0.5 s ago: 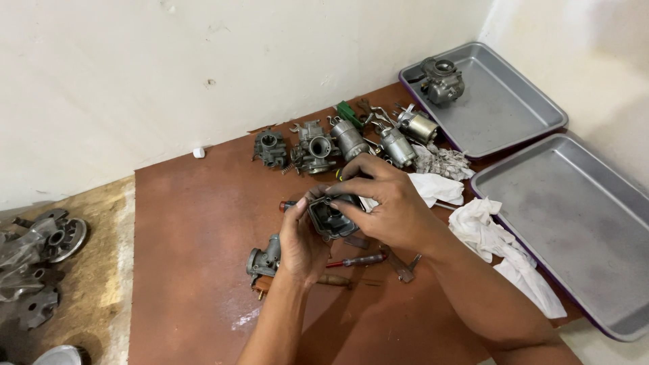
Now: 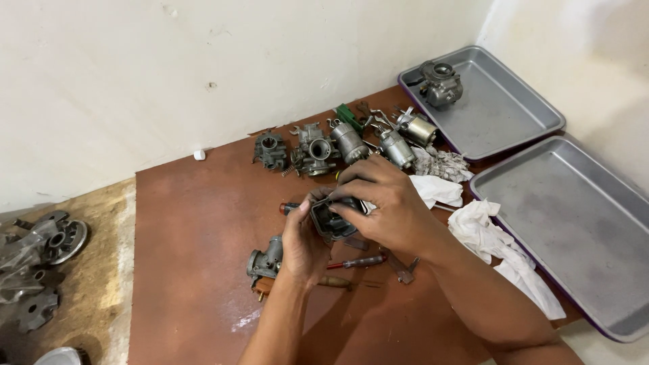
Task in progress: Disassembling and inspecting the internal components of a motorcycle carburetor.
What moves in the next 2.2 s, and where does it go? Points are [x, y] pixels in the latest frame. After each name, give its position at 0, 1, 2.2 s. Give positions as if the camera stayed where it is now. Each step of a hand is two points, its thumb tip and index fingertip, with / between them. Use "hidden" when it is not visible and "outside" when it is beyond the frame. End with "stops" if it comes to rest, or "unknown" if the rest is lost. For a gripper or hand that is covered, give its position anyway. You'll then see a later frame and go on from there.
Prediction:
left hand: [301, 203]/[328, 190] [304, 199]/[330, 189] [324, 202]/[328, 192]
right hand: [335, 204]/[331, 198] [336, 206]/[335, 200] [352, 194]/[349, 188]

